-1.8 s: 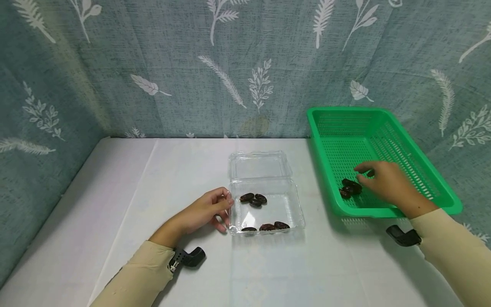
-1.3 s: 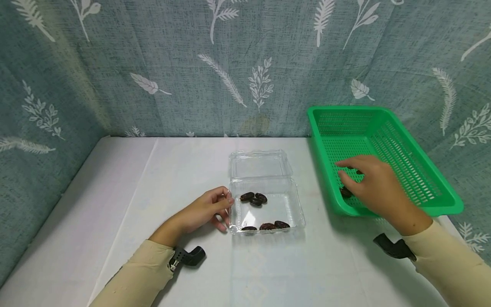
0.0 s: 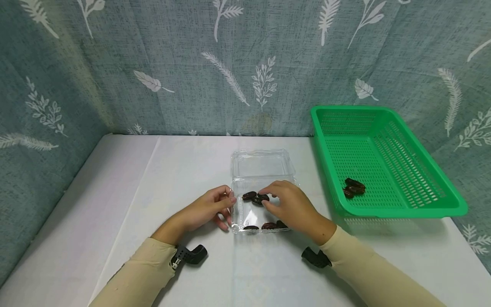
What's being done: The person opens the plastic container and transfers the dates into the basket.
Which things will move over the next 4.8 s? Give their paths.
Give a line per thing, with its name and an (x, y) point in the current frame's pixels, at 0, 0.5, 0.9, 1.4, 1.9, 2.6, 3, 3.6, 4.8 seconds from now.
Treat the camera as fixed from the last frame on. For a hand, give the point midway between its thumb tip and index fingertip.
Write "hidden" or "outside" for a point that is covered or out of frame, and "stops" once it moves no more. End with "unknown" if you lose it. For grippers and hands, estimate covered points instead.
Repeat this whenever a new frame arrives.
dark brown date: (258, 202) (257, 200) (258, 202) (258, 204) (264, 199) (306, 193) (340, 181) (360, 173) (354, 177)
right hand: (255, 198) (246, 199) (248, 203) (249, 205) (254, 201) (296, 193) (329, 183) (350, 175) (348, 177)

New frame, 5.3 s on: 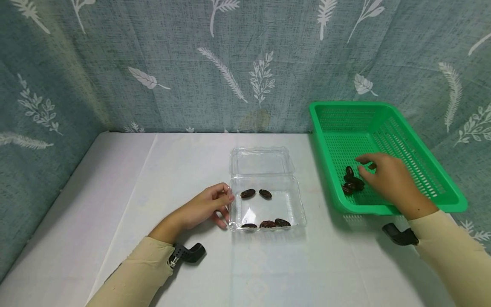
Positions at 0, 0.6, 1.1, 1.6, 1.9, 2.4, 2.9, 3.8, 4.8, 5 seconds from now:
reddish-brown date: (267, 224) (267, 224) (267, 224) (267, 224) (267, 224) (266, 224) (266, 224) (267, 216) (289, 194) (300, 190)
right hand: (347, 165) (321, 171) (277, 196) (259, 209) (257, 217) (260, 221) (261, 225) (264, 218) (285, 195) (297, 191)

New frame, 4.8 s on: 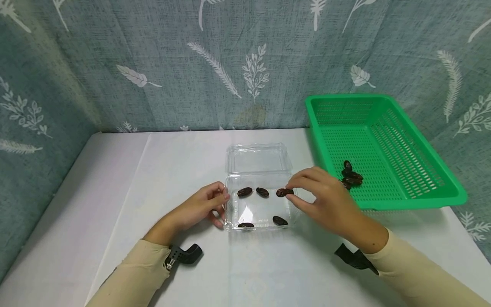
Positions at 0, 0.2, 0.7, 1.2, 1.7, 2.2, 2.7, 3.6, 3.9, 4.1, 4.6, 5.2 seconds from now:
reddish-brown date: (285, 192) (295, 188) (334, 170) (363, 155) (372, 160) (369, 171) (369, 177) stops
right hand: (281, 194) (292, 189) (331, 174) (359, 160) (367, 163) (363, 171) (363, 178) (337, 163) (311, 176) (295, 181) (258, 189) (238, 193)

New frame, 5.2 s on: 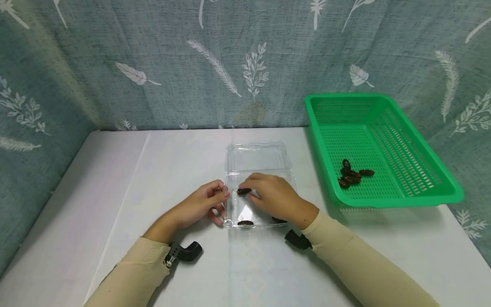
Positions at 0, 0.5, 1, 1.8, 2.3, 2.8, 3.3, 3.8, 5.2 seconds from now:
dark brown date: (244, 190) (245, 191) (247, 194) (250, 194) (267, 200) (337, 179) (376, 160) (372, 174) hidden
right hand: (238, 192) (237, 193) (241, 194) (244, 194) (261, 200) (328, 181) (365, 162) (363, 177) (325, 162)

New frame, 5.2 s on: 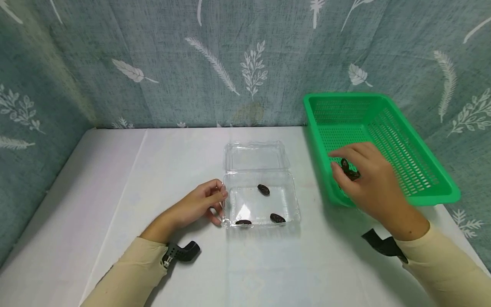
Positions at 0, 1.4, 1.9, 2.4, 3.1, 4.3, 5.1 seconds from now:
dark brown date: (243, 222) (243, 222) (241, 222) (242, 220) (250, 216) (254, 197) (302, 168)
right hand: (324, 162) (234, 217) (235, 221) (235, 218) (242, 221) (245, 199) (292, 168)

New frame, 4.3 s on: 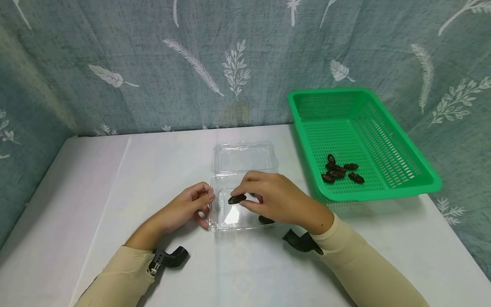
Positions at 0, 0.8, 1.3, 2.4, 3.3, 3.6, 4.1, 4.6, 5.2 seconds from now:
dark brown date: (237, 199) (281, 166) (324, 157) (347, 158) (340, 156) stops
right hand: (230, 201) (276, 167) (318, 157) (338, 161) (338, 153) (326, 143) (289, 164) (255, 181) (240, 190)

